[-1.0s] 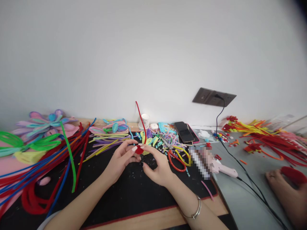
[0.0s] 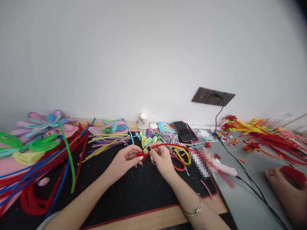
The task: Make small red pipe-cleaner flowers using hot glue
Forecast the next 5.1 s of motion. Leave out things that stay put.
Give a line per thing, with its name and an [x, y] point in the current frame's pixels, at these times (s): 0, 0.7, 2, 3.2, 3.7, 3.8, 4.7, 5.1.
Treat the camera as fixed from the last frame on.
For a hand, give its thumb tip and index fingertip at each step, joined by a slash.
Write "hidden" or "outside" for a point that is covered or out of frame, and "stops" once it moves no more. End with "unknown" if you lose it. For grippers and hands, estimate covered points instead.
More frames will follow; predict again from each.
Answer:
coiled red pipe cleaner: [142, 155] [144, 162] [146, 158] [142, 153] [143, 153] stops
left hand: [143, 157]/[141, 153] [145, 165]/[143, 155] [140, 151]/[141, 150] [143, 157]/[143, 150] [144, 160]/[143, 150] [142, 160]/[143, 150] [144, 159]/[146, 161] [145, 159]/[146, 158]
right hand: [149, 148]/[149, 148] [146, 151]/[147, 156] [146, 151]/[148, 154] [147, 148]/[147, 149] [149, 147]/[151, 149] stops

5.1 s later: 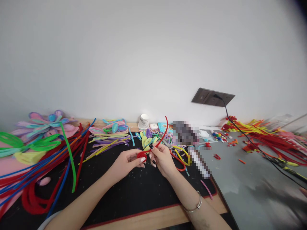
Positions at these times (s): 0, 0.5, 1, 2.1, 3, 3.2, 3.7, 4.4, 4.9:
coiled red pipe cleaner: [142, 155] [141, 156] [142, 157] [142, 154] [140, 149] [140, 150] [141, 151] stops
pink hot glue gun: [216, 165] [216, 165] [216, 165] [216, 165] [225, 167] [226, 168] [202, 152] [162, 150] [161, 152]
left hand: [145, 159]/[147, 158] [144, 158]/[145, 160] [145, 158]/[146, 160] [142, 155]/[146, 151] [139, 150]/[137, 146] [140, 150]/[138, 147] [140, 152]/[139, 148] [141, 152]/[138, 149] [141, 154]/[138, 154]

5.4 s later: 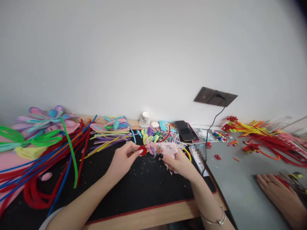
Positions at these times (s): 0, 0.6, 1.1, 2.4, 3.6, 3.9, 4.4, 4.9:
left hand: [142, 151]/[139, 152] [142, 152]/[139, 151] [142, 151]/[138, 151] [142, 149]/[136, 148] [141, 148]/[136, 147] stops

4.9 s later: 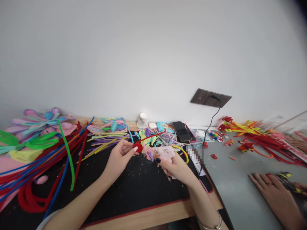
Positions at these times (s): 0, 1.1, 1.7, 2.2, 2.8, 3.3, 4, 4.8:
coiled red pipe cleaner: [138, 147] [139, 147] [139, 147] [139, 147] [140, 149] [141, 150] [140, 150] [143, 153]
pink hot glue gun: [162, 153] [161, 154] [162, 154] [164, 153] [169, 150] [201, 145] [209, 153] [209, 158]
right hand: [161, 161]/[162, 162] [160, 163]/[162, 163] [161, 162]/[162, 163] [161, 162]/[163, 163] [166, 157]/[169, 162] [198, 151]/[197, 148] [209, 160]/[211, 160] [154, 145]/[148, 145]

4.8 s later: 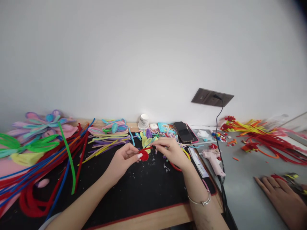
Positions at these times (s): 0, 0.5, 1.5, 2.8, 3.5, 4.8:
coiled red pipe cleaner: [144, 155] [142, 151] [139, 148] [138, 146] [137, 146] [138, 149]
left hand: [142, 154]/[137, 154] [140, 151]/[139, 146] [138, 148]/[136, 145] [136, 147]/[134, 143] [136, 146]/[134, 142] [139, 150]/[136, 144]
right hand: [155, 146]/[149, 147] [156, 147]/[149, 148] [151, 151]/[145, 151] [149, 153]/[142, 150] [147, 154]/[142, 154] [148, 153]/[143, 153]

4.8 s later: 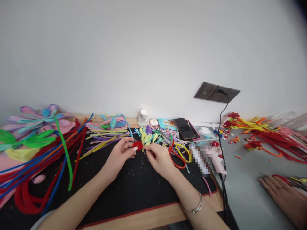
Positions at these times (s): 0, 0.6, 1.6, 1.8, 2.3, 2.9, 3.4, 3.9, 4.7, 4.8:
left hand: [138, 148]/[135, 141] [140, 149]/[139, 143] [140, 150]/[140, 146] [140, 151]/[140, 148] [139, 149]/[138, 146] [139, 149]/[139, 146] [140, 151]/[139, 148] [140, 150]/[138, 148] [136, 145]/[133, 144] [136, 145]/[133, 144]
right hand: [147, 151]/[142, 151] [148, 150]/[143, 151] [147, 151]/[141, 151] [147, 151]/[141, 150] [148, 150]/[141, 148] [149, 147]/[144, 146] [151, 146]/[145, 146] [152, 145]/[150, 140] [213, 159]/[220, 156] [214, 160]/[220, 157]

